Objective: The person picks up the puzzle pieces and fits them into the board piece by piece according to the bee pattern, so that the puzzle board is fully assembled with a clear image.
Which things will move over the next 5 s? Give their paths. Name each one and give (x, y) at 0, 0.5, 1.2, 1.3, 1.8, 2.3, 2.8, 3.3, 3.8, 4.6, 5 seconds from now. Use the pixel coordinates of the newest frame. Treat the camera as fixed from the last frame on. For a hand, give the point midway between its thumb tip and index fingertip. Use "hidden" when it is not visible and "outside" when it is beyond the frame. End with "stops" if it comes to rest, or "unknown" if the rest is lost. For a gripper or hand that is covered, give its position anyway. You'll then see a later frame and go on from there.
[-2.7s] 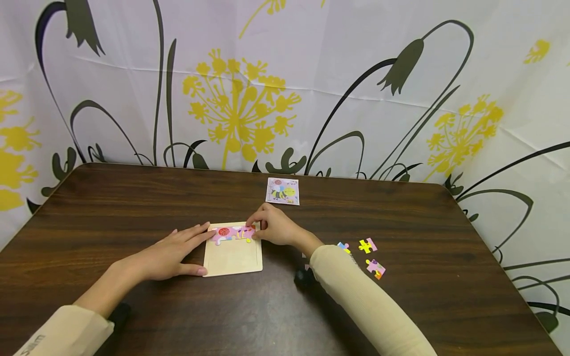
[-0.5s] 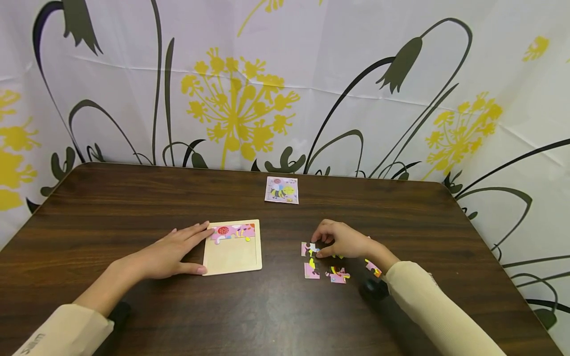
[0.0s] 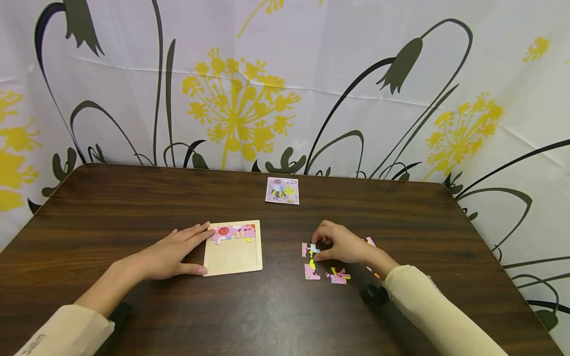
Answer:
pink edge puzzle piece with white bee wing: (310, 250) (310, 251) (311, 249) (311, 249) (302, 242) (281, 236) (256, 238) (233, 240) (222, 241) (218, 245) (218, 246)
right hand: (301, 251) (302, 251) (303, 250) (304, 249) (295, 241) (275, 237) (253, 238) (231, 240) (219, 242) (214, 247) (214, 247)

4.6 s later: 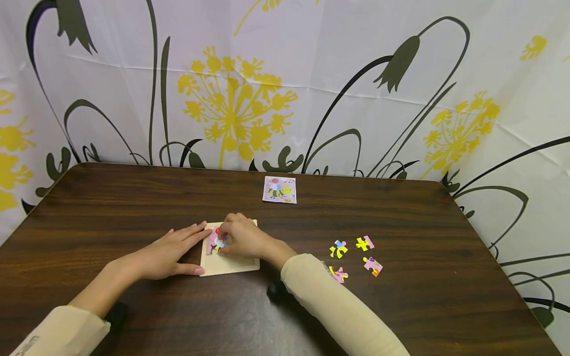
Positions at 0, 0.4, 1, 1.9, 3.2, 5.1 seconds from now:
right hand: (211, 246) (210, 247) (210, 247) (211, 244) (284, 241) (327, 247)

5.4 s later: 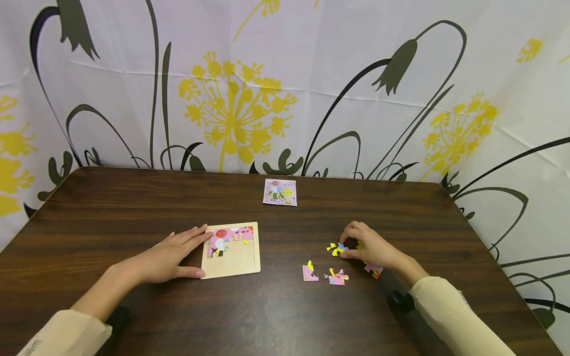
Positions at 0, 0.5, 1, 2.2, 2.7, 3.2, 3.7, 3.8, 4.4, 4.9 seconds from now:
yellow and black striped puzzle piece with blue wing: (338, 249) (338, 249) (338, 248) (338, 248) (339, 247) (336, 243) (329, 240) (329, 240) (314, 234) (290, 234)
right hand: (328, 249) (330, 249) (330, 249) (331, 249) (332, 248) (330, 246) (322, 242) (322, 242) (308, 236) (285, 235)

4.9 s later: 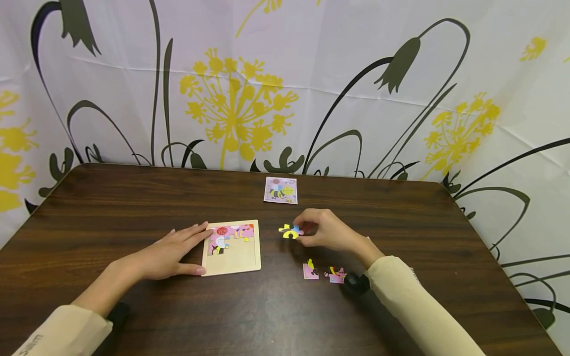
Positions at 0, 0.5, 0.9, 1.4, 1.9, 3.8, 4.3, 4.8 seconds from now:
yellow and black striped puzzle piece with blue wing: (291, 232) (269, 236) (251, 238) (241, 238) (239, 239) (237, 245) (235, 246) (230, 247)
right hand: (286, 233) (264, 236) (247, 238) (236, 239) (234, 240) (232, 242) stops

